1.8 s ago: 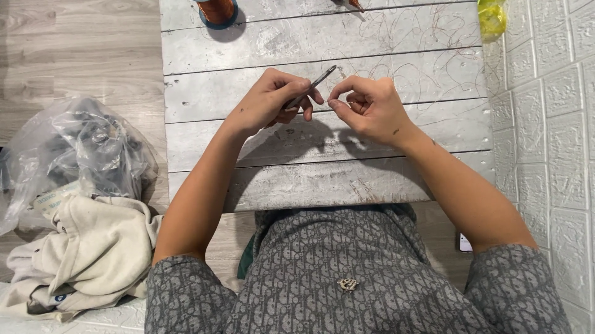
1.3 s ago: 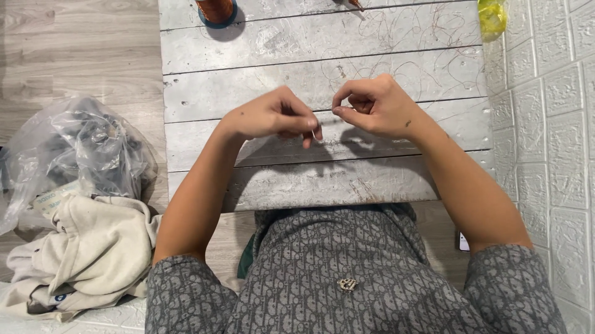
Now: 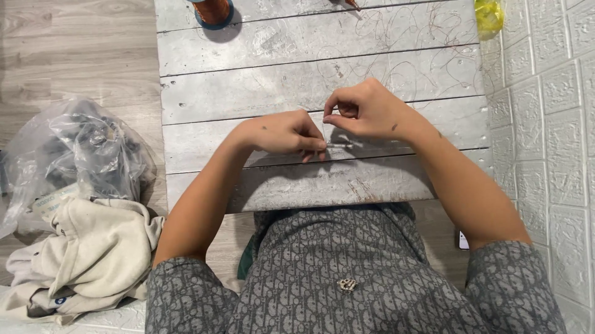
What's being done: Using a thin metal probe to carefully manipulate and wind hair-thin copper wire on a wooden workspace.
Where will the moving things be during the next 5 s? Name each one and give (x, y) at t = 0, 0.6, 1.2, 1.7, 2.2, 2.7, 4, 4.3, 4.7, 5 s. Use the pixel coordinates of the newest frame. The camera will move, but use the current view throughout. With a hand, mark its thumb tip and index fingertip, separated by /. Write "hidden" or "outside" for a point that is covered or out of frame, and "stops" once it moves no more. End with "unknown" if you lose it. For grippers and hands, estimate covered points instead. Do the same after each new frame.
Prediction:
thin metal probe: (328, 146) (309, 90) (327, 144) (308, 86) (307, 138) (316, 104) (317, 90) (325, 125) (318, 114) (312, 85)
left hand: (322, 146)/(314, 164) (308, 89)/(297, 116) (322, 146)/(310, 163) (304, 92)/(312, 102) (305, 139)/(304, 142) (312, 108)/(312, 116) (309, 87)/(309, 106) (315, 121)/(306, 142) (310, 118)/(313, 122) (306, 91)/(306, 81)
right hand: (330, 118)/(329, 115) (322, 114)/(317, 114) (322, 108)/(320, 110) (328, 115)/(318, 114) (326, 113)/(317, 114) (325, 109)/(314, 107) (327, 98)/(321, 98) (331, 98)/(329, 97) (326, 107)/(324, 105) (327, 102)/(326, 99)

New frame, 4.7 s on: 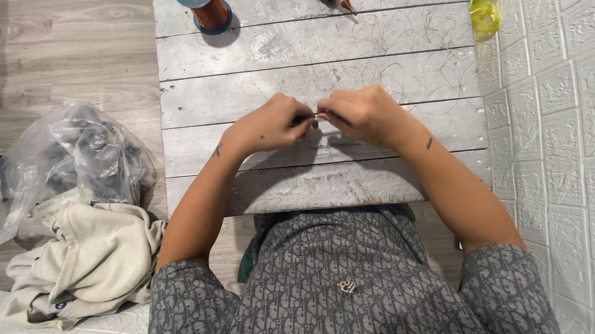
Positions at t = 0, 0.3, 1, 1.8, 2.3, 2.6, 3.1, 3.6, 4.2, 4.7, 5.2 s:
thin metal probe: (315, 117) (308, 88) (312, 110) (316, 132) (306, 92) (310, 101) (323, 132) (308, 93) (315, 128) (311, 102) (308, 122)
loose hair-thin copper wire: (413, 56) (409, 56) (396, 49) (399, 50) (400, 54) (405, 53) stops
left hand: (306, 121)/(310, 125) (302, 95)/(302, 85) (309, 112)/(308, 113) (310, 131)/(309, 136) (298, 95)/(301, 98) (304, 101)/(307, 104) (318, 131)/(313, 136) (304, 95)/(303, 97) (310, 127)/(313, 131) (307, 106)/(309, 105) (298, 121)/(305, 124)

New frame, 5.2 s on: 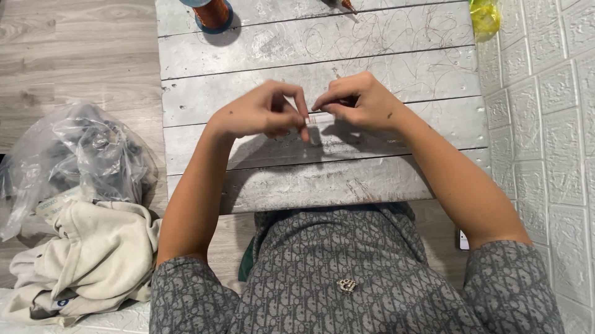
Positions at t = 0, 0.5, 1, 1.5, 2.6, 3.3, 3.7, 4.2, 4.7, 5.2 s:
thin metal probe: (309, 121) (313, 117) (301, 93) (315, 132) (303, 96) (316, 113) (305, 91) (317, 135) (305, 96) (308, 95)
left hand: (299, 120)/(306, 123) (309, 116)/(312, 111) (294, 95)/(289, 75) (309, 130)/(311, 110) (301, 96)/(285, 88) (315, 114)/(314, 114) (297, 96)/(287, 75) (311, 134)/(309, 116) (297, 98)/(291, 83) (299, 101)/(290, 78)

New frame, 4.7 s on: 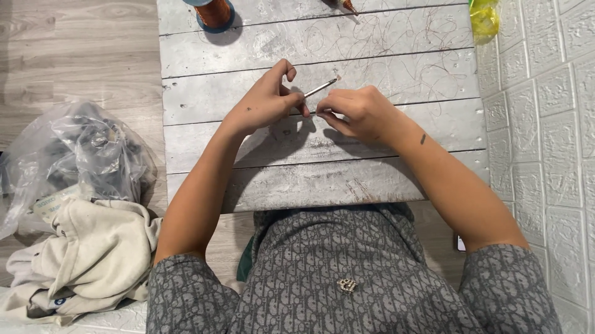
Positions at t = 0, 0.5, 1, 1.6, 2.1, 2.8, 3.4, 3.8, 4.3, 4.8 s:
thin metal probe: (307, 95) (310, 94) (323, 134) (309, 89) (319, 119) (315, 94) (319, 108) (324, 123) (312, 80) (317, 91)
left hand: (299, 97)/(293, 82) (300, 100)/(292, 77) (318, 134)/(311, 117) (306, 94)/(292, 78) (315, 121)/(297, 111) (309, 98)/(313, 104) (316, 112)/(314, 114) (318, 127)/(315, 129) (309, 85)/(313, 85) (313, 97)/(310, 101)
right hand: (325, 115)/(323, 112) (325, 115)/(321, 111) (324, 107)/(322, 107) (328, 106)/(322, 103) (326, 101)/(322, 100) (326, 106)/(319, 102) (325, 102)/(323, 97) (330, 97)/(325, 97) (326, 95)/(320, 91) (328, 90)/(322, 86)

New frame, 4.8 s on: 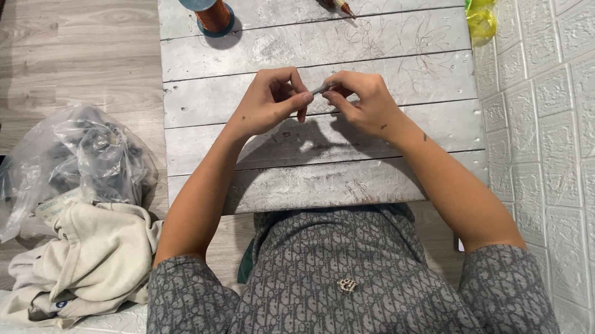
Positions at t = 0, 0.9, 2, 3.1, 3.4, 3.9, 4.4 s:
thin metal probe: (314, 92) (309, 85) (320, 129) (260, 49) (197, 22) outside outside
loose hair-thin copper wire: (402, 50) (397, 50) (397, 46) (369, 45) (361, 42) (354, 45) (342, 39)
left hand: (310, 97)/(308, 102) (307, 94)/(304, 85) (313, 133)/(314, 135) (268, 53)/(270, 58) (208, 32)/(213, 34) outside outside/(107, 5)
right hand: (326, 91)/(319, 87) (327, 109)/(320, 101) (324, 102)/(322, 102) (347, 82)/(332, 69) (351, 82)/(343, 70) (363, 70)/(387, 67) (378, 77)/(379, 44)

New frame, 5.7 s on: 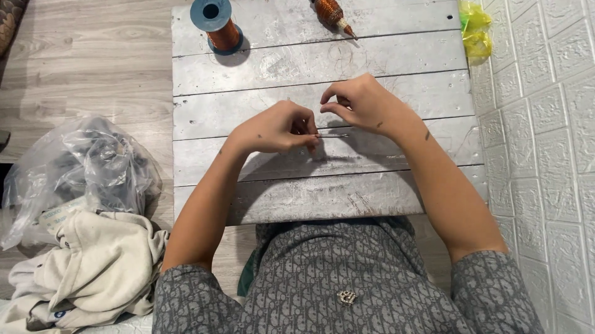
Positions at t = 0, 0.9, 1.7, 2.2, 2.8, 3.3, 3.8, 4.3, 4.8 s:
thin metal probe: (319, 136) (307, 128) (300, 83) (319, 128) (301, 87) (316, 124) (304, 94) (308, 97) (312, 116)
loose hair-thin copper wire: (348, 67) (383, 82) (392, 87) (394, 83) stops
left hand: (315, 140)/(311, 141) (308, 133)/(302, 134) (303, 89)/(299, 89) (314, 135)/(312, 140) (302, 95)/(300, 96) (310, 128)/(308, 131) (301, 99)/(300, 101) (303, 105)/(304, 109) (308, 120)/(306, 124)
right hand: (324, 105)/(327, 103) (315, 103)/(312, 102) (323, 105)/(320, 100) (319, 101)/(318, 101) (321, 106)/(316, 102) (322, 97)/(320, 95) (318, 111)/(318, 105) (320, 101)/(316, 98) (321, 103)/(314, 101)

